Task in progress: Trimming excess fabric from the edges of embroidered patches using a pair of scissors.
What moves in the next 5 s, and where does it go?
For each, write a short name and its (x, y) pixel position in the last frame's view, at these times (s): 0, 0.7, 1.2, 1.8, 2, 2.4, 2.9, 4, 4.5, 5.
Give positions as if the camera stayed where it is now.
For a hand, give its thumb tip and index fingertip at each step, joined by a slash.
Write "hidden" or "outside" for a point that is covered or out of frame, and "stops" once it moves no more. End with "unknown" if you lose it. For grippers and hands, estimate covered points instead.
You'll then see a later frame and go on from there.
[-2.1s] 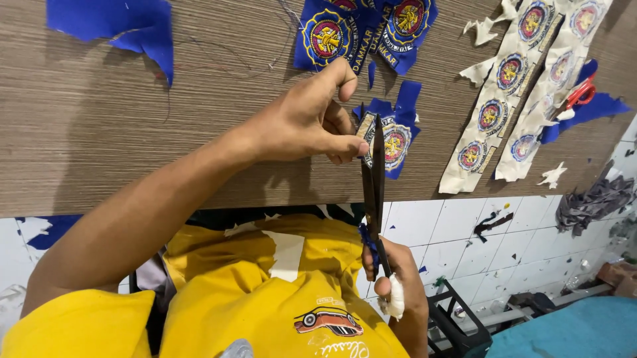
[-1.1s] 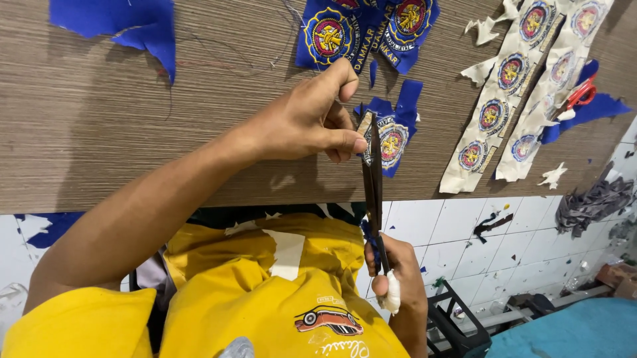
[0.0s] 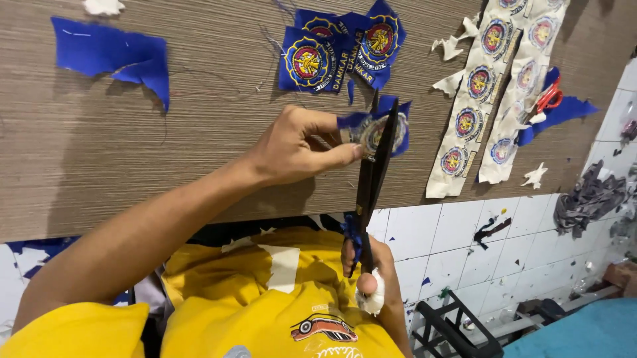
blue embroidered patch with pale backing: (380, 135) (361, 147) (356, 145) (354, 144) (351, 145) (346, 159) (341, 161) (348, 166) (346, 160) (337, 153)
left hand: (361, 155)/(355, 155) (355, 176)/(314, 172) (355, 177)/(340, 174) (352, 175)/(343, 175) (360, 155)/(352, 150) (359, 167)/(342, 166) (355, 172)/(345, 172) (360, 173)/(349, 179) (359, 167)/(351, 172) (354, 155)/(324, 164)

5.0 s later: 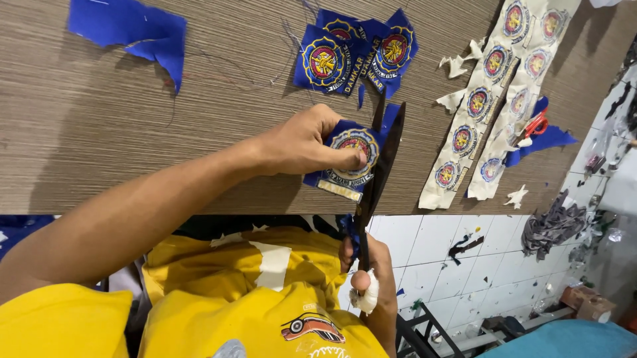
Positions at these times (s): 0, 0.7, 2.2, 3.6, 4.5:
blue embroidered patch with pale backing: (350, 155) (353, 162) (360, 167) (359, 150) (360, 148)
left hand: (366, 158)/(336, 165) (371, 162)/(357, 161) (371, 163)/(354, 172) (360, 156)/(372, 130) (363, 156)/(373, 128)
right hand: (372, 284)/(346, 258) (378, 282)/(344, 252) (361, 267)/(343, 243) (376, 294)/(353, 259) (384, 284)/(352, 257)

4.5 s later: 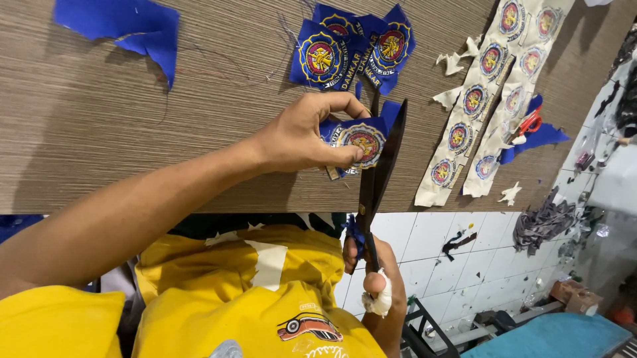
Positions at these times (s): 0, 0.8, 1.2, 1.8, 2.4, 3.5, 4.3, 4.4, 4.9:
blue embroidered patch with pale backing: (358, 146) (360, 151) (359, 151) (353, 151) (341, 158) (348, 163) (340, 153) (341, 151) (341, 158)
left hand: (361, 155)/(372, 126) (368, 160)/(368, 157) (368, 159)/(363, 166) (361, 160)/(349, 166) (338, 167)/(339, 170) (362, 169)/(329, 171) (355, 154)/(324, 156) (358, 152)/(328, 155) (360, 156)/(331, 164)
right hand: (382, 283)/(350, 256) (376, 277)/(346, 248) (370, 271)/(345, 247) (371, 278)/(349, 253) (369, 285)/(353, 262) (363, 273)/(345, 252) (365, 279)/(352, 262) (364, 261)/(352, 259) (375, 279)/(344, 248)

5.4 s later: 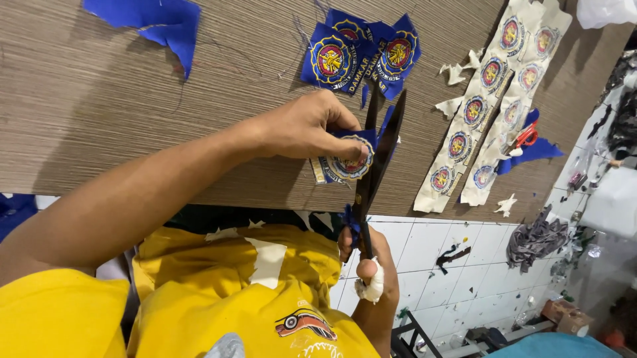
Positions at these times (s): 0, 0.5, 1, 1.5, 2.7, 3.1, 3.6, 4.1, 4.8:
large black tailor's scissors: (362, 197) (364, 194) (364, 193) (364, 191) (485, 195) (479, 194) (419, 182) (371, 215) (370, 200)
blue embroidered patch with pale backing: (349, 157) (356, 163) (357, 163) (357, 164) (392, 175) (380, 172) (370, 133) (365, 129) (362, 129)
left hand: (366, 154)/(339, 163) (374, 158)/(342, 169) (379, 160)/(366, 170) (374, 159)/(361, 169) (378, 210)/(393, 172) (357, 213)/(397, 145) (370, 149)/(368, 142) (369, 141)/(366, 134) (374, 150)/(367, 136)
right hand: (371, 270)/(346, 246) (369, 270)/(340, 243) (359, 273)/(336, 236) (355, 262)/(339, 235) (389, 190)/(403, 198) (386, 185)/(398, 196) (379, 241)/(373, 223) (381, 287)/(351, 266) (382, 273)/(353, 257)

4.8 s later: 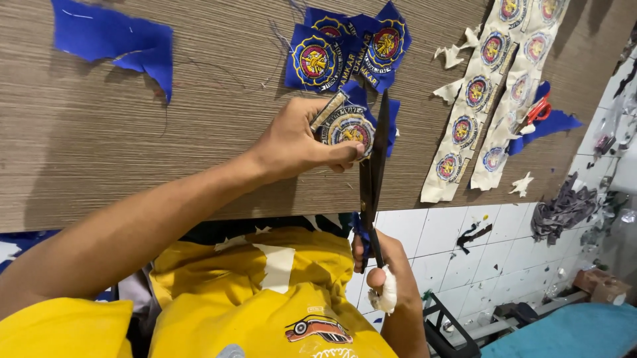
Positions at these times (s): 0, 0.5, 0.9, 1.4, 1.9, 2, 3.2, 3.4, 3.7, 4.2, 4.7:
large black tailor's scissors: (369, 201) (368, 197) (367, 193) (366, 188) (367, 192) (367, 193) (367, 192) (366, 192) (367, 192) (367, 195) (365, 187)
blue embroidered patch with pale backing: (350, 131) (348, 128) (350, 132) (352, 134) (347, 132) (347, 133) (345, 142) (346, 141) (344, 133) (341, 132) (341, 143)
left hand: (364, 152)/(357, 137) (364, 148)/(356, 136) (367, 150)/(358, 141) (367, 147)/(363, 152) (363, 151)/(355, 147) (362, 151)/(352, 151) (362, 150)/(334, 149) (349, 146)/(347, 140) (357, 142)/(349, 140) (348, 141)/(337, 144) (362, 140)/(315, 141)
right hand: (385, 278)/(358, 258) (380, 274)/(355, 255) (376, 272)/(350, 246) (369, 264)/(346, 240) (375, 269)/(350, 247) (371, 272)/(354, 249) (370, 264)/(353, 245) (369, 264)/(353, 247) (369, 266)/(356, 248) (368, 266)/(357, 251) (370, 262)/(352, 239)

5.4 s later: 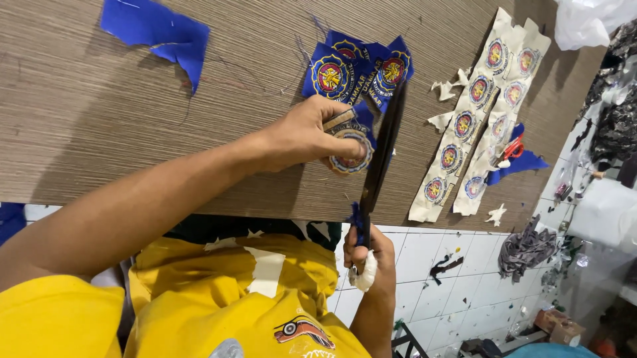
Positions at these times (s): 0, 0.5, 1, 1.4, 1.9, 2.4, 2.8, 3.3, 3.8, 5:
large black tailor's scissors: (369, 193) (368, 205) (368, 213) (367, 204) (369, 204) (368, 203) stops
blue embroidered patch with pale backing: (349, 146) (358, 129) (362, 133) (361, 136) (363, 137) (361, 137) (358, 148) (358, 145) (355, 139) (358, 149)
left hand: (364, 154)/(350, 148) (363, 147)/(369, 101) (369, 145)/(356, 115) (368, 151)/(364, 120) (366, 152)/(369, 114) (366, 147)/(367, 109) (369, 160)/(364, 122) (366, 155)/(366, 116) (353, 152)/(366, 107) (364, 155)/(369, 98)
right hand: (361, 255)/(351, 245) (369, 272)/(349, 255) (376, 279)/(353, 261) (376, 271)/(350, 255) (378, 275)/(350, 256) (377, 268)/(351, 251) (374, 267)/(350, 251) (374, 266)/(350, 252) (372, 270)/(352, 256) (364, 264)/(350, 252)

